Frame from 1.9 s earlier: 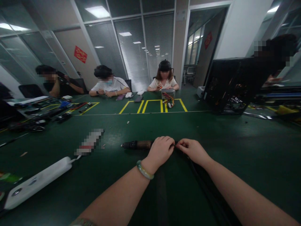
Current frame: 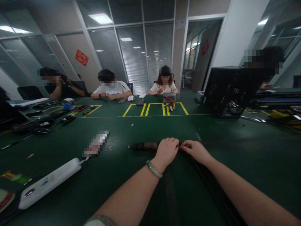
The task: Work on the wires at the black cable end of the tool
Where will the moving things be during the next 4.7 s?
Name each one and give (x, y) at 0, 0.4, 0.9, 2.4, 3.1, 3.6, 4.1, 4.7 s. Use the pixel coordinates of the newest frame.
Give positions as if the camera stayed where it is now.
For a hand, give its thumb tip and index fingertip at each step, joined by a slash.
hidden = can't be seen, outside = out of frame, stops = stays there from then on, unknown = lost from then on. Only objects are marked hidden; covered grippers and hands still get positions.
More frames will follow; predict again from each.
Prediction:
electric screwdriver with black cable: (154, 146) (154, 146) (158, 147) hidden hidden (206, 197) (198, 183) (198, 184)
left hand: (178, 147)/(178, 146) (177, 148)/(179, 146) (184, 154)/(193, 143) (184, 154)/(190, 145) (196, 172)/(201, 154) (216, 219)/(214, 193) (220, 213)/(230, 190) (228, 220)/(233, 192)

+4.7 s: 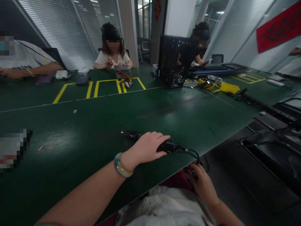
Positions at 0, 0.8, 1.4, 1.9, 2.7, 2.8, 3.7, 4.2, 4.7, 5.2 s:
electric screwdriver with black cable: (150, 142) (123, 136) (106, 133) (107, 129) stops
left hand: (168, 153)/(171, 137) (143, 139)/(144, 128) (125, 134)/(126, 125) (133, 124)/(134, 120) (135, 122)/(135, 121) stops
right hand: (191, 172)/(189, 165) (169, 137)/(170, 135) (143, 126)/(142, 126) (139, 120)/(138, 120) (139, 121)/(136, 117) (138, 121)/(135, 116) (139, 120)/(139, 123) stops

